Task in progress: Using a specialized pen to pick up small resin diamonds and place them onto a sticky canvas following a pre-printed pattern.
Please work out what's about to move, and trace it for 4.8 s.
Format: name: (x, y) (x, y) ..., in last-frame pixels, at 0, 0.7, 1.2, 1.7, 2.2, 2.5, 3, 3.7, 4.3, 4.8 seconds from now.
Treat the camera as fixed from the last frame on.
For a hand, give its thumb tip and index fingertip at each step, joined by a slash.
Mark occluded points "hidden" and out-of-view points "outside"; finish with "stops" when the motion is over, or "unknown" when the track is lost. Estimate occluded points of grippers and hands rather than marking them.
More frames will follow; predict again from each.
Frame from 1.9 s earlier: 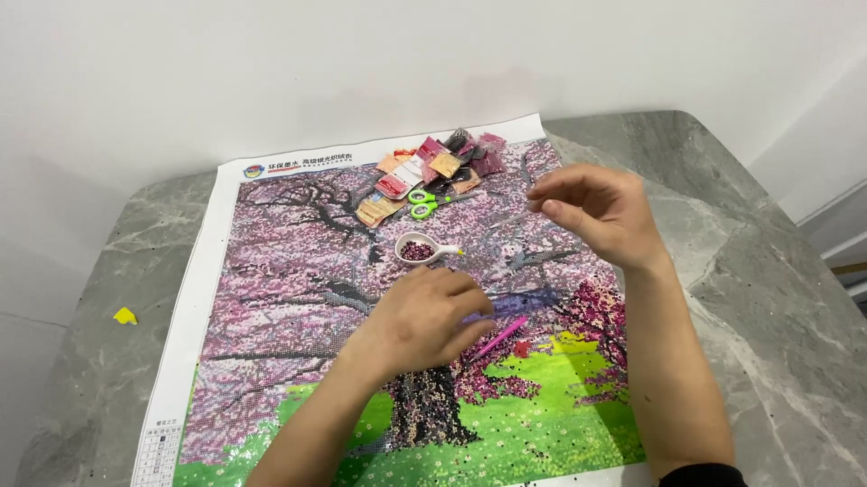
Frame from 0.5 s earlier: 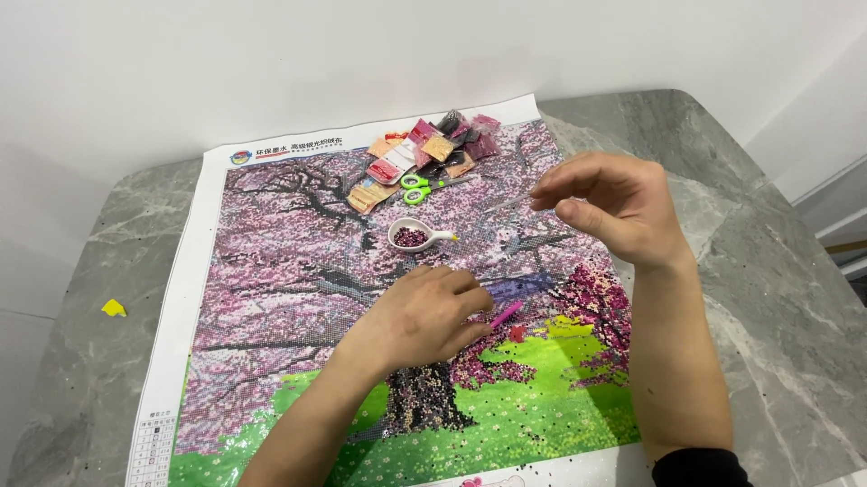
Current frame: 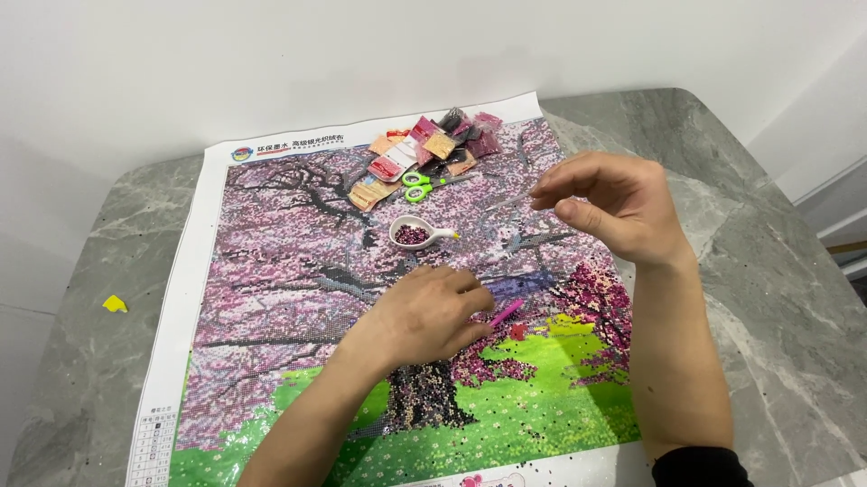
pink diamond painting pen: (496, 322) (496, 322) (496, 322) (502, 319) (500, 320) (499, 317) (490, 306) (444, 250) (454, 248) (441, 240)
small red wax square: (516, 331) (516, 331) (516, 331) (516, 331) (516, 331) (516, 331) (518, 333) (520, 334) (503, 339) (487, 344)
left hand: (487, 330)/(485, 309) (491, 348)/(500, 324) (482, 337)/(503, 326) (481, 346)/(500, 328) (483, 346)/(490, 341) (485, 335)/(484, 337) (465, 317)/(481, 308) (449, 283)/(447, 285) (470, 277)/(471, 269) (454, 259)/(462, 246)
right hand: (549, 208)/(541, 189) (550, 212)/(542, 193) (546, 216)/(537, 198) (545, 222)/(533, 204) (534, 233)/(520, 213) (524, 330)/(511, 313) (520, 378)/(509, 369) (536, 336)/(523, 316) (518, 347)/(505, 333) (503, 355)/(484, 344)

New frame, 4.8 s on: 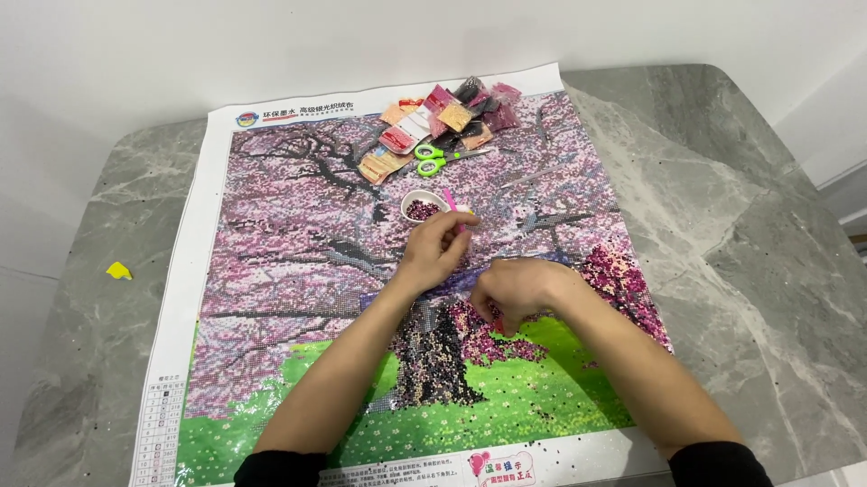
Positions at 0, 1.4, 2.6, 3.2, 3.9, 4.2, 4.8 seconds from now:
pink diamond painting pen: (457, 216) (445, 216) (442, 219) (437, 226) (441, 228) (442, 228) (416, 208)
small red wax square: (497, 325) (475, 236) stops
left hand: (466, 237)/(475, 224) (471, 233)/(471, 229) (469, 234)/(464, 231) (462, 229)/(461, 215) (466, 229)/(466, 215) (466, 230)/(468, 218) (446, 204)/(455, 199)
right hand: (514, 336)/(495, 324) (473, 248)/(467, 223) stops

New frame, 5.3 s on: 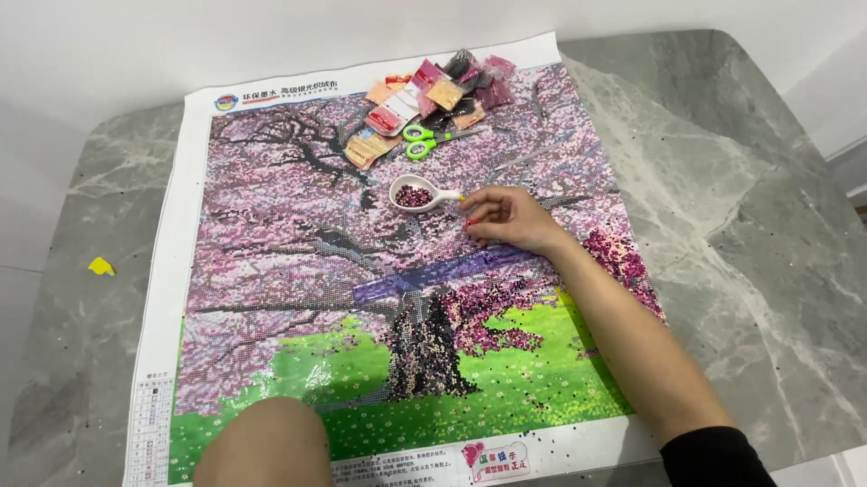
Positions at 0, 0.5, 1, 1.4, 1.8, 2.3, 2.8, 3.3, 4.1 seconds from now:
pink diamond painting pen: (384, 208) (357, 234) (422, 217) (421, 221) (426, 224) (427, 224) (424, 223) (425, 225) (421, 216)
left hand: (403, 343)/(368, 348) (425, 223)/(454, 214) (461, 223)/(460, 215) (460, 227)/(460, 222) (459, 232)/(464, 229) (460, 233)/(462, 231) (459, 231)/(460, 230) (459, 234)/(464, 230) (450, 224)/(460, 216)

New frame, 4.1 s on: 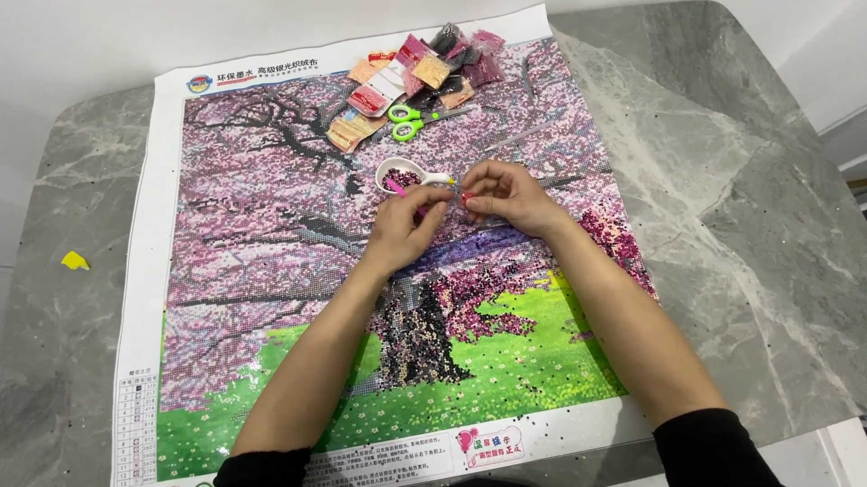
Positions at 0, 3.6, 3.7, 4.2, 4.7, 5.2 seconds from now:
small red wax square: (467, 200) (456, 223) (457, 219) (448, 215) (449, 215) hidden
left hand: (440, 208)/(451, 200) (449, 223)/(456, 222) (448, 224)/(455, 220) (444, 225)/(450, 215) (443, 221)/(451, 210) (444, 218)/(449, 207)
right hand: (466, 204)/(460, 185) (866, 262)/outside (672, 139)/(693, 93) (443, 208)/(442, 194) (448, 219)/(439, 190) (469, 206)/(446, 191)

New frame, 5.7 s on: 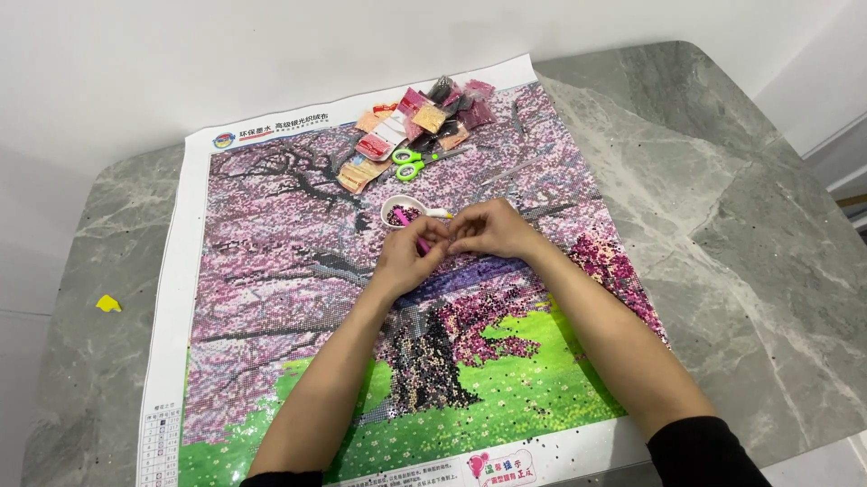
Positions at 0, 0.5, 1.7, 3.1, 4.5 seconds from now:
pink diamond painting pen: (415, 234) (410, 232) (382, 331) (404, 345) hidden
small red wax square: hidden hidden (524, 292) (497, 321) (502, 312)
left hand: (447, 249)/(447, 238) (439, 242)/(440, 232) (442, 349)/(440, 344) (454, 359)/(459, 371) unknown
right hand: (451, 249)/(446, 236) (447, 236)/(445, 234) (529, 351)/(535, 336) (531, 382)/(537, 368) (535, 372)/(510, 357)

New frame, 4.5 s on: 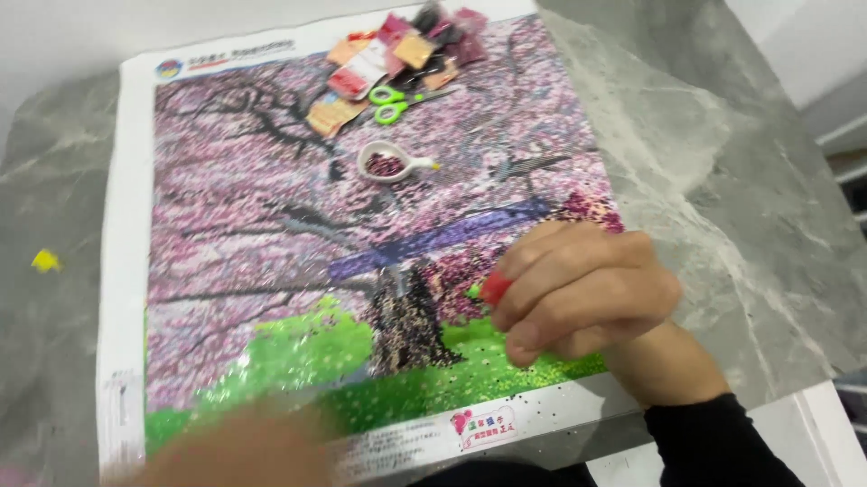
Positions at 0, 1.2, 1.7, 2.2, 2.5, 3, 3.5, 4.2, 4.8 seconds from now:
pink diamond painting pen: hidden hidden hidden outside (415, 326) (422, 331) (423, 334) (405, 320) (467, 230)
small red wax square: (496, 287) (534, 284) (534, 283) (537, 273) (527, 280) (528, 275) (526, 269) (540, 223) hidden
right hand: (536, 358)/(503, 337) (544, 364)/(544, 338) (548, 361)/(546, 336) (573, 313)/(577, 299) (563, 329)/(571, 310) (567, 326)/(570, 303) (559, 316)/(567, 297) (580, 286)/(628, 204) (460, 148)/(462, 157)

